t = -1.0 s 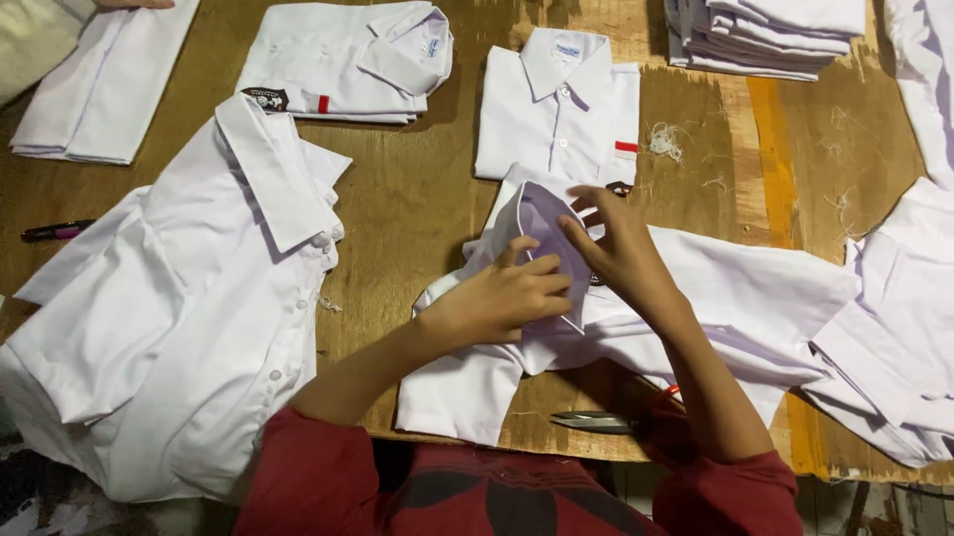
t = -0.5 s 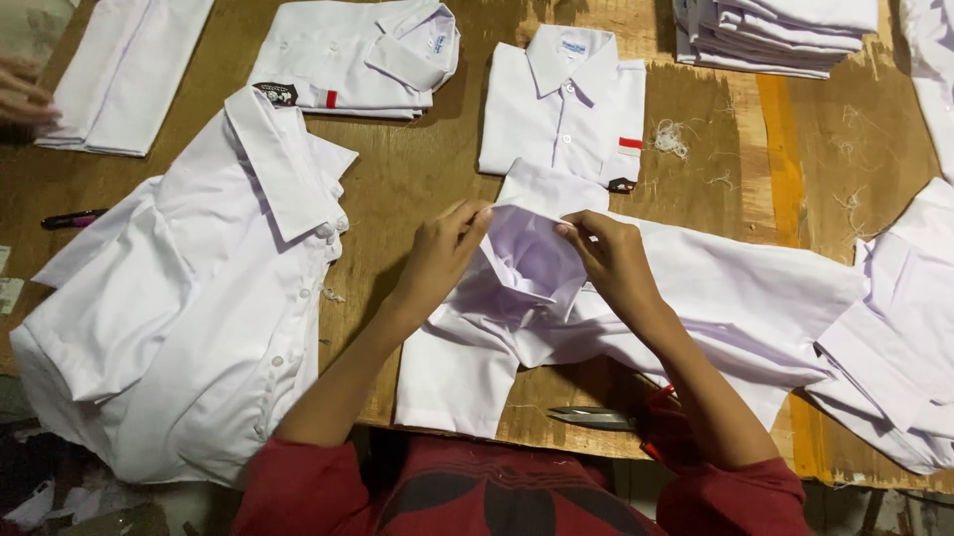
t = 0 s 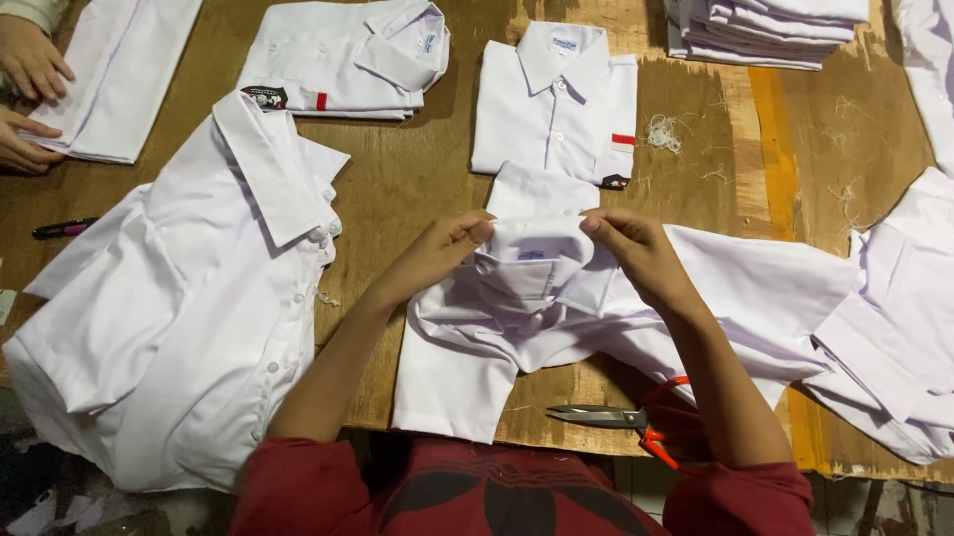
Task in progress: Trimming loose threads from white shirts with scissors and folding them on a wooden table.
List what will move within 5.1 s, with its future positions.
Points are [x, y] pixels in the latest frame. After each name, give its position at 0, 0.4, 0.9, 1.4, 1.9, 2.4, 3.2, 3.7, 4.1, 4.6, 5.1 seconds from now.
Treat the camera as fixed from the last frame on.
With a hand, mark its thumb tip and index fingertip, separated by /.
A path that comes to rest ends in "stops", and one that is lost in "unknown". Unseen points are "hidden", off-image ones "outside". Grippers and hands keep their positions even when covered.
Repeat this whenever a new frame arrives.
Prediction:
left hand: [489, 232]/[502, 231] [478, 257]/[482, 254] [452, 237]/[464, 250] [436, 241]/[453, 255] [525, 292]/[533, 247] [463, 252]/[500, 230] [461, 228]/[492, 198] [506, 276]/[481, 270] [533, 287]/[536, 261] [501, 266]/[501, 264] [482, 251]/[492, 246]
right hand: [586, 220]/[573, 226] [568, 227]/[568, 222] [601, 239]/[584, 244] [587, 241]/[568, 254] [561, 273]/[550, 228] [589, 274]/[568, 242] [586, 281]/[598, 309] [637, 290]/[644, 308] [570, 295]/[576, 293] [558, 293]/[566, 249] [561, 282]/[573, 278]

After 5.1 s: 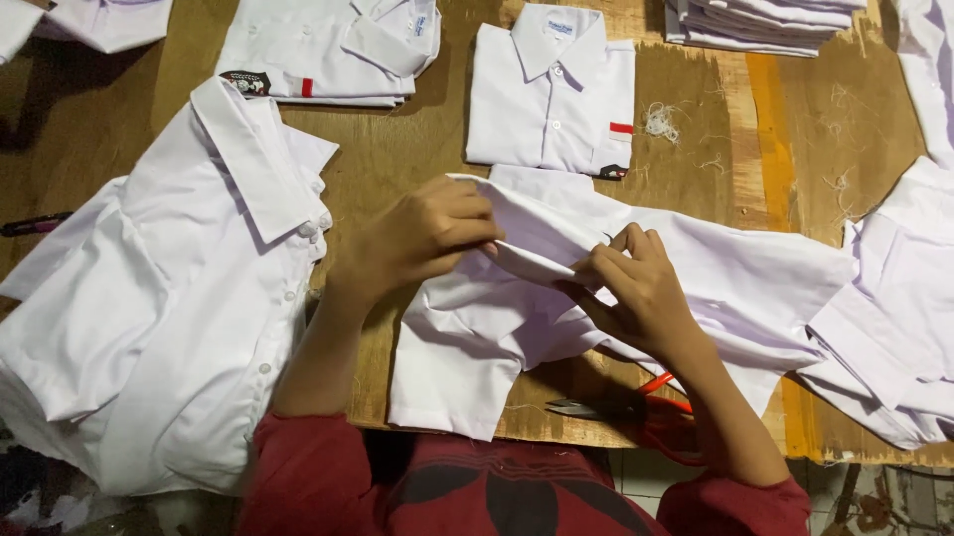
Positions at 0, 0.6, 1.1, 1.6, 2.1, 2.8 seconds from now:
left hand: [483, 246]/[494, 241] [480, 228]/[493, 182] [469, 227]/[489, 205] [494, 223]/[494, 220] [489, 212]/[498, 189] [465, 287]/[421, 250]
right hand: [565, 276]/[577, 273] [535, 264]/[549, 238] [550, 232]/[533, 211] [524, 224]/[520, 224] [534, 190]/[532, 172] [537, 184]/[534, 164]

